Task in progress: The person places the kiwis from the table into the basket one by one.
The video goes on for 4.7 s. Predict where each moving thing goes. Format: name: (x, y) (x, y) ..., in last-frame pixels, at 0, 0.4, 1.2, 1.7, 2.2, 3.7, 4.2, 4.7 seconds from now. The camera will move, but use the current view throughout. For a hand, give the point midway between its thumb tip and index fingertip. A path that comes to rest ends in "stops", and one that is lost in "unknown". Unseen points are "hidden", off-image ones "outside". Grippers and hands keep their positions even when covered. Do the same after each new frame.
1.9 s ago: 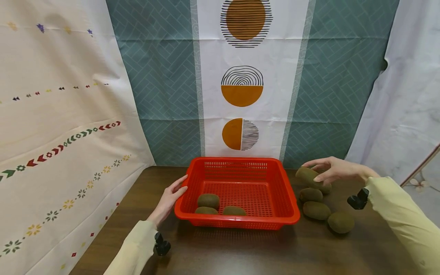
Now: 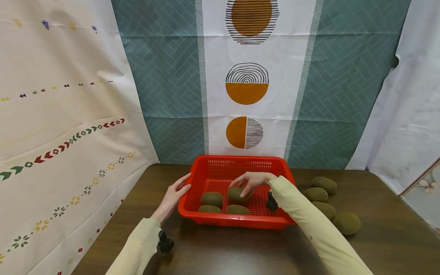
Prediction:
right hand: (233, 192) (231, 196) (235, 184) (256, 169) (292, 170) unknown

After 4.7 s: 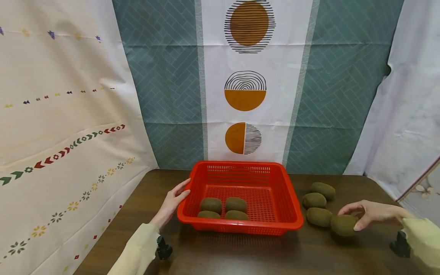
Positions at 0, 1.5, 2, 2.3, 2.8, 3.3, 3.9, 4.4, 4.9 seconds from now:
brown kiwi: hidden (284, 172) (253, 172) (239, 173) (222, 181) (216, 187) stops

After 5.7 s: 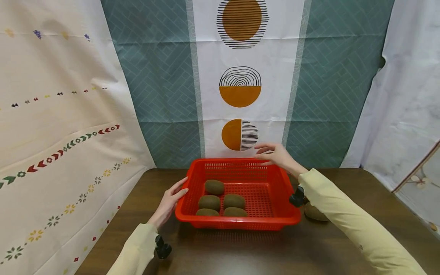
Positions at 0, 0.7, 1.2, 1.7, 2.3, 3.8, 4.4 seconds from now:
brown kiwi: (315, 213) (315, 213) (315, 213) (315, 213) (318, 213) (313, 185) (288, 172)
right hand: (254, 153) (293, 168) (315, 183) (323, 199) (320, 209) (316, 182) (291, 169)

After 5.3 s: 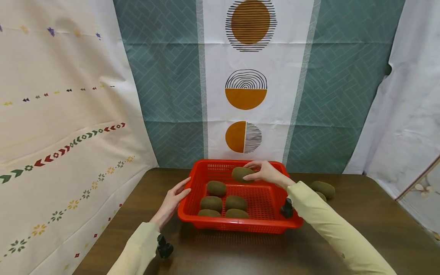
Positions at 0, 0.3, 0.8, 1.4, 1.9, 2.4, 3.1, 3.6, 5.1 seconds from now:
brown kiwi: (243, 175) (238, 178) (237, 188) stops
right hand: (243, 173) (237, 178) (236, 186) (235, 189) (237, 180) (244, 160) (279, 151) (309, 161) (327, 187)

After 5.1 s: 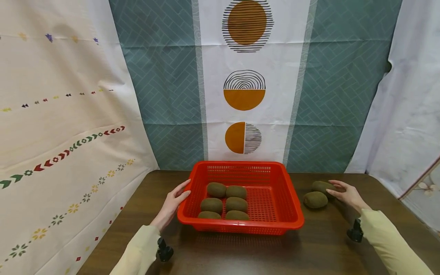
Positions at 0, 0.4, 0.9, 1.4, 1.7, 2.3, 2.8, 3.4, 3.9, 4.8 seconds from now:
brown kiwi: (324, 189) (323, 189) (324, 182) (310, 167) (294, 167) (270, 183) (260, 198) (258, 210) (258, 213) (261, 214)
right hand: (328, 186) (325, 186) (328, 180) (313, 165) (296, 165) (268, 180) (257, 196) (253, 210) (253, 215) (254, 205)

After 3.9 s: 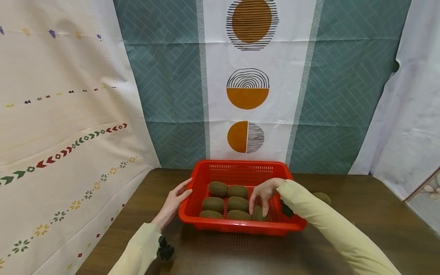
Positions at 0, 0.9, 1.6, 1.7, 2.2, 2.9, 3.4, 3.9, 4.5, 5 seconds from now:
brown kiwi: (322, 199) (322, 199) (322, 199) (322, 199) (322, 199) (322, 199) (321, 202) (319, 203) (318, 193) (313, 175)
right hand: (255, 215) (256, 205) (262, 178) (266, 175) (296, 173) (320, 190) (318, 197) (318, 198) (319, 189) (313, 172)

